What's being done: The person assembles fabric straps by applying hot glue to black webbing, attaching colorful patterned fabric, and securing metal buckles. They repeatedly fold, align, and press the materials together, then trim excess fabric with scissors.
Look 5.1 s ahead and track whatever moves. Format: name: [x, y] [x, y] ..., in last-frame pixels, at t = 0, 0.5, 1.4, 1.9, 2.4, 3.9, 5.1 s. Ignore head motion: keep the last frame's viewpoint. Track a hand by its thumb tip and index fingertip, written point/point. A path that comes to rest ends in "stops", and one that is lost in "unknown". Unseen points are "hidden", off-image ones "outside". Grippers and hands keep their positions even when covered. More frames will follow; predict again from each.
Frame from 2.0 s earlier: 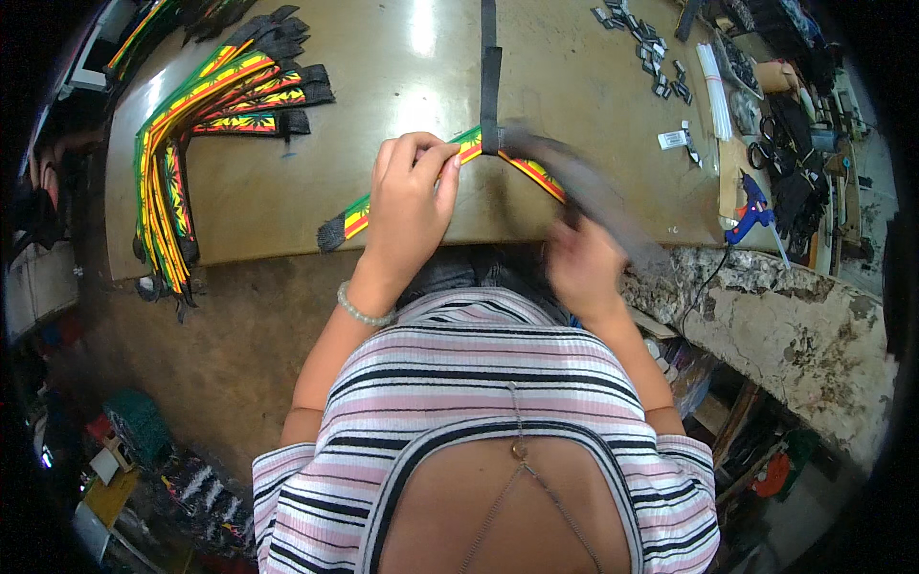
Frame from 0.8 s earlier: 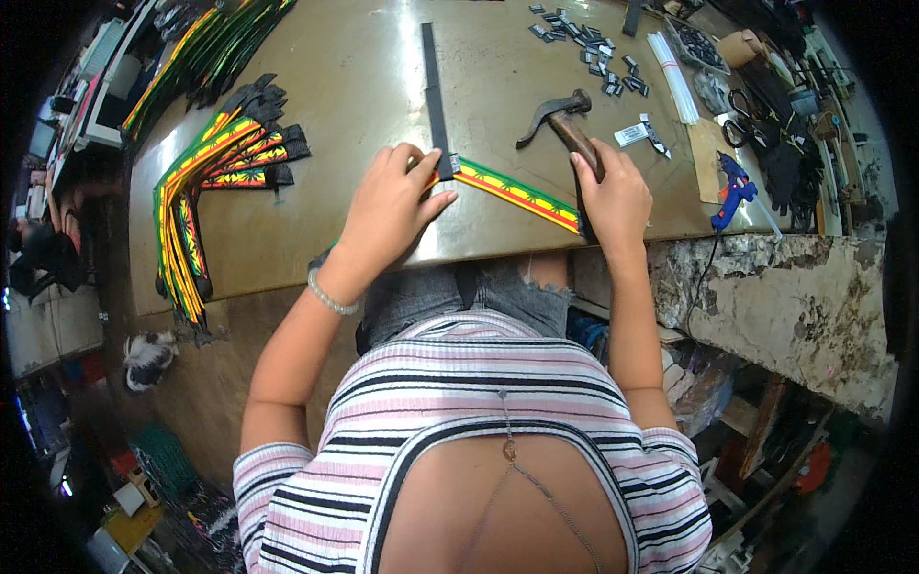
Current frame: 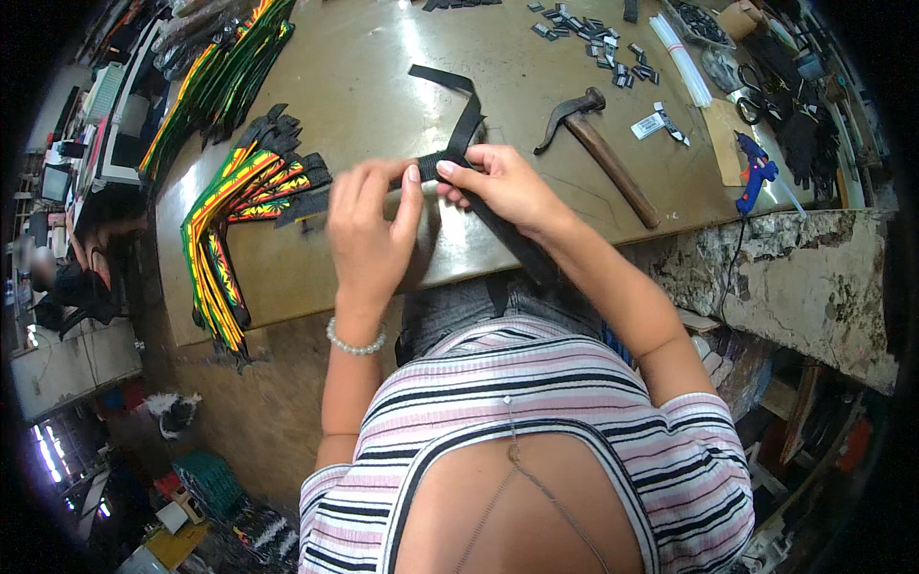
patterned strap with black webbing attached: [451, 158] [472, 175] [473, 181] [469, 178] [471, 178] [468, 179] [476, 168]
blue hot glue gun: [755, 169] [755, 169] [755, 169] [755, 169] [769, 145] [657, 122] [757, 167]
bunch of white labels: [648, 125] [648, 125] [648, 125] [648, 125] [648, 125] hidden [616, 116]
black-and-white label strip: [672, 125] [672, 125] [672, 125] [672, 125] [672, 125] hidden [585, 157]
left hand: [418, 174]/[408, 162] [459, 181]/[450, 177] [457, 187]/[465, 168] [457, 182]/[463, 162] [451, 205]/[459, 170] [453, 211]/[456, 185] [575, 117]/[600, 119]
right hand: [438, 169]/[436, 180] [483, 147]/[443, 100] [502, 213]/[490, 207] [633, 212]/[639, 222] [757, 141]/[767, 141] [670, 145]/[666, 132] [635, 143]/[621, 135]

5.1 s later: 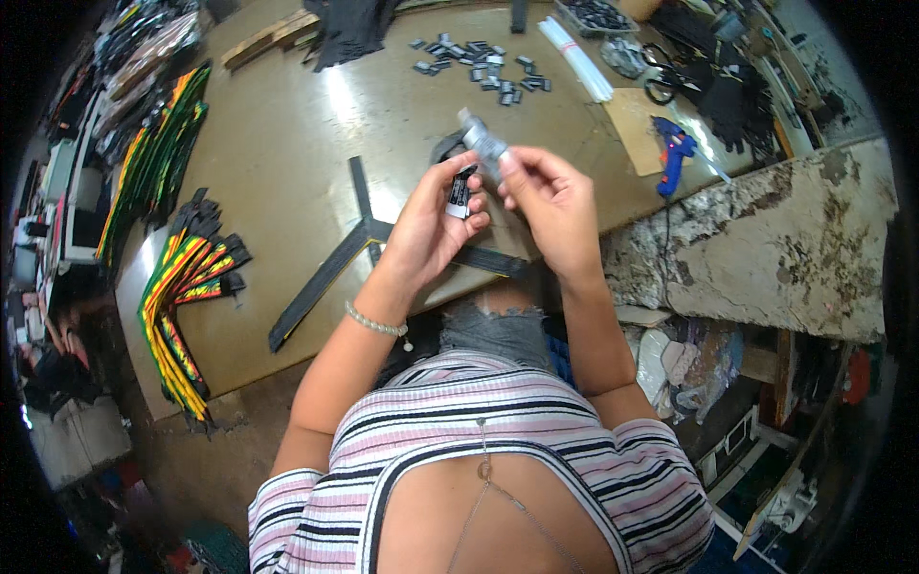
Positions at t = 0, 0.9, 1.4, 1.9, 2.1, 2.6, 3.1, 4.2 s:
bunch of white labels: [484, 143] [365, 227] [343, 282] [346, 284] [344, 288] hidden hidden [362, 224]
black-and-white label strip: [458, 194] [311, 260] [317, 259] [323, 257] [319, 259] hidden hidden hidden
small white label: hidden [373, 235] [380, 250] [378, 256] [378, 260] [374, 234] [370, 231] [367, 238]
left hand: [446, 155]/[478, 147] [354, 257]/[358, 231] [370, 267]/[364, 250] [366, 265]/[369, 253] [366, 266]/[369, 258] [365, 242]/[354, 246] [365, 240]/[354, 231] [371, 238]/[362, 224]
right hand: [509, 165]/[499, 159] [385, 246]/[386, 236] [385, 250]/[383, 230] [384, 255]/[381, 246] [384, 258]/[383, 251] [377, 231]/[393, 229] [412, 294]/[397, 273] [389, 204]/[385, 200]

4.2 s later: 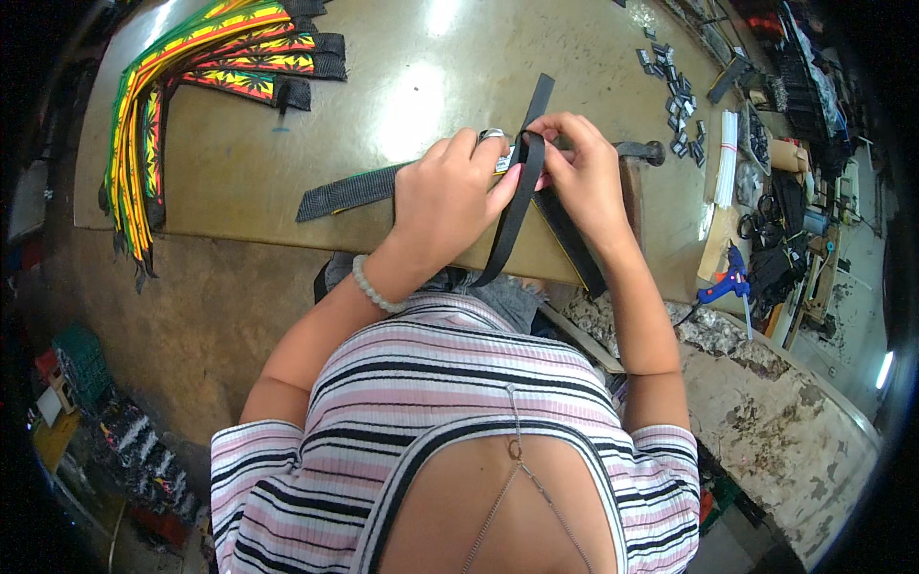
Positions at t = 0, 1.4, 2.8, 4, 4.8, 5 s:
wooden-handled hammer: [633, 175] [594, 178] [705, 189] stops
patterned strap with black webbing attached: [528, 155] [525, 166] [725, 71] [728, 49] hidden hidden
bunch of white labels: [492, 136] [439, 139] [413, 163] [414, 160] [429, 160] [410, 156]
left hand: [508, 165]/[509, 145] [469, 172]/[464, 150] [441, 179]/[447, 166] [442, 182]/[448, 167] [459, 176]/[469, 159] [450, 182]/[461, 136]
right hand: [538, 144]/[534, 134] [558, 199]/[567, 206] [715, 58]/[720, 78] [704, 39]/[705, 53] unknown

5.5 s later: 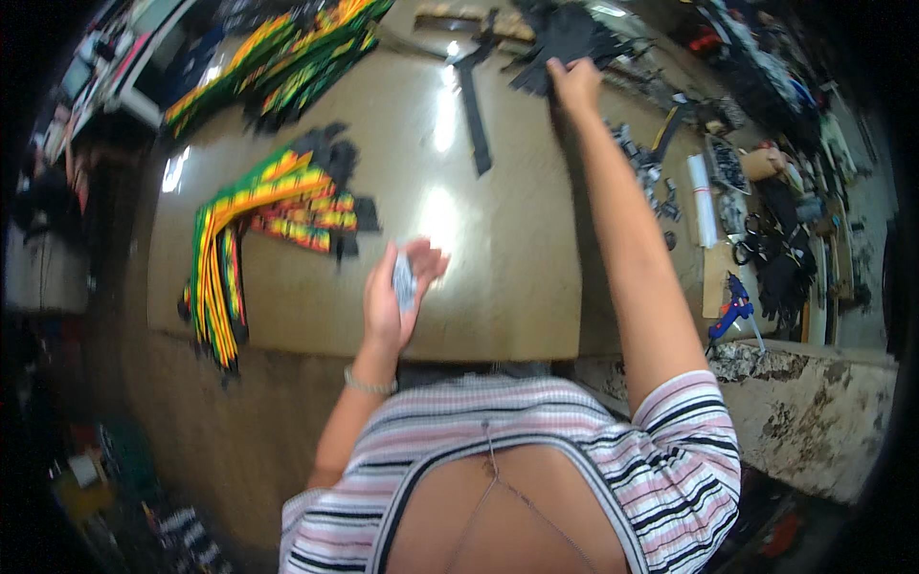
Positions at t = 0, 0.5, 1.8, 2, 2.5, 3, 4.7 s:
blue hot glue gun: [735, 304] [735, 304] [735, 304] [735, 304] [749, 284] [581, 246] [731, 355]
bunch of white labels: [404, 281] [391, 281] [488, 327] [485, 335] [490, 338] [493, 339] [224, 211]
black-and-white label strip: hidden [404, 270] hidden hidden hidden hidden [259, 233]
black webbing strip: hidden [605, 81] [509, 241] [508, 247] [511, 238] [514, 240] [540, 344]
left hand: [384, 245]/[424, 241] [379, 242]/[394, 230] [503, 355]/[503, 335] [504, 363]/[507, 340] [504, 360]/[504, 344] [506, 362]/[505, 348] [404, 271]/[387, 245]
right hand: [549, 60]/[569, 67] [623, 28]/[620, 47] [519, 126]/[535, 134] [611, 229]/[613, 227] [745, 273]/[747, 279] [577, 260]/[593, 222] [632, 291]/[636, 253]

